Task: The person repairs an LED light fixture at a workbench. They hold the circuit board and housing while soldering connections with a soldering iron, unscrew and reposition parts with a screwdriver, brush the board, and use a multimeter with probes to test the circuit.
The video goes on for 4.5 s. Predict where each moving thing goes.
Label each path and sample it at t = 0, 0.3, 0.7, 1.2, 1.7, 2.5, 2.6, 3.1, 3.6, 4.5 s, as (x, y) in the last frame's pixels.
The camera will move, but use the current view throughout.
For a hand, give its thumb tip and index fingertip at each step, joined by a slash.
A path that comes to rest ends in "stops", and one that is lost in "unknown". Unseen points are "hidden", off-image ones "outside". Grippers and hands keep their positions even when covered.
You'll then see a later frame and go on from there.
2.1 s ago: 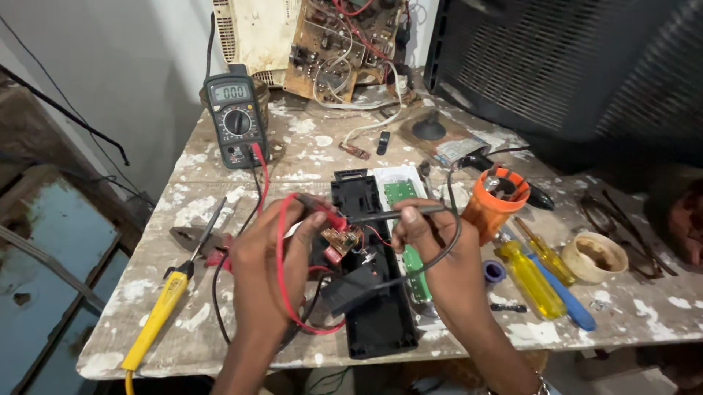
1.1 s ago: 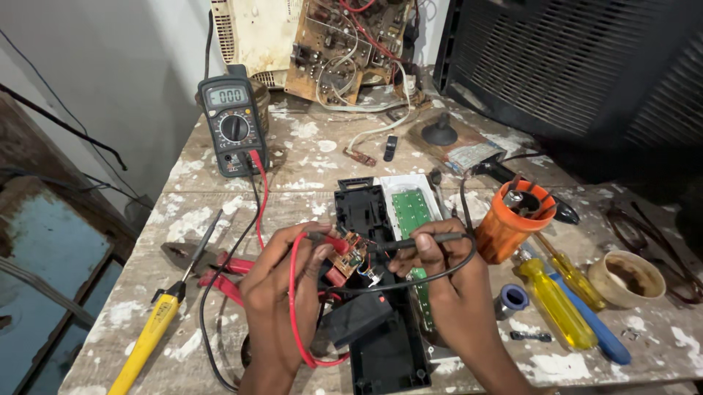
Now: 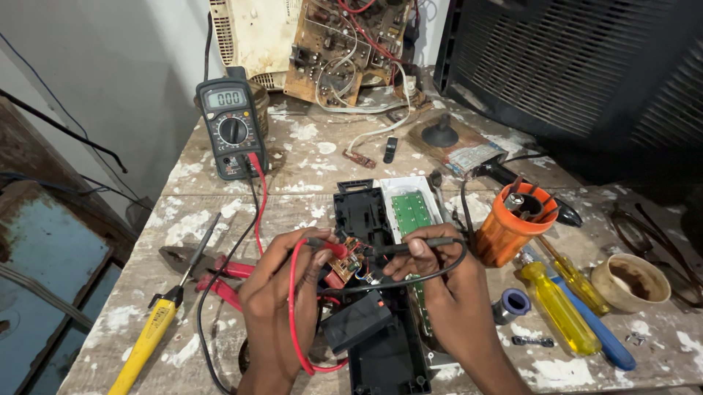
red multimeter probe: (327, 246) (328, 246) (326, 247) (327, 247) (330, 246) (328, 245) (329, 245) (328, 247) (329, 246) (296, 242)
left hand: (319, 256)/(324, 242) (319, 258)/(325, 241) (315, 260)/(316, 245) (315, 262)/(318, 243) (324, 260)/(328, 243) (322, 257)/(324, 242) (321, 258)/(324, 239) (320, 258)/(324, 240) (320, 256)/(324, 239) (291, 252)/(289, 248)

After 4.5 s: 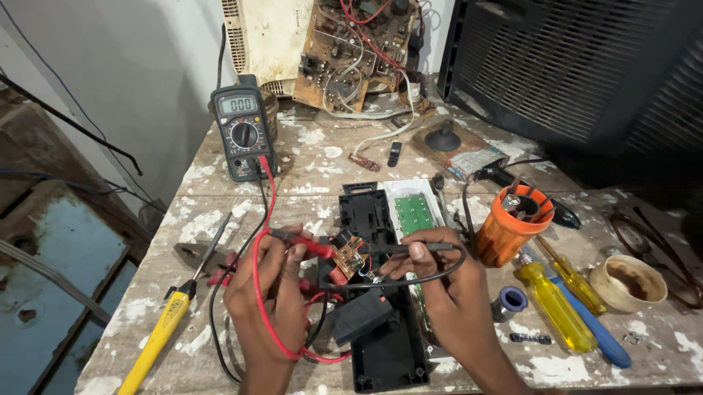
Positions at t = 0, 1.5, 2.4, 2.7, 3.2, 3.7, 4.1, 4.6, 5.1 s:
red multimeter probe: (302, 241) (309, 253) (313, 253) (313, 253) (313, 253) (319, 257) (339, 243) (353, 236) (362, 231)
left hand: (297, 250)/(295, 246) (297, 265)/(305, 250) (308, 259)/(311, 248) (308, 261)/(312, 247) (308, 259)/(313, 245) (314, 261)/(317, 255) (335, 254)/(340, 235) (336, 262)/(355, 230) (342, 264)/(357, 225)
right hand: (414, 245)/(404, 247) (403, 251)/(396, 252) (404, 251)/(395, 252) (404, 253)/(397, 252) (407, 251)/(399, 248) (431, 239)/(421, 246) (419, 241)/(413, 243) (412, 239)/(405, 245) (411, 240)/(405, 249)

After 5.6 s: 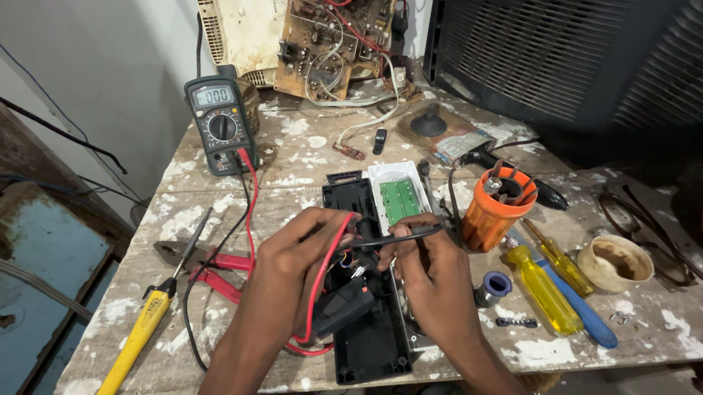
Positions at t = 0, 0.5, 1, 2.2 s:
red multimeter probe: (353, 224) (354, 224) (358, 222) (368, 221)
left hand: (336, 251)/(351, 217) (335, 254)/(353, 218) (337, 256)/(358, 218) (352, 254)/(371, 216)

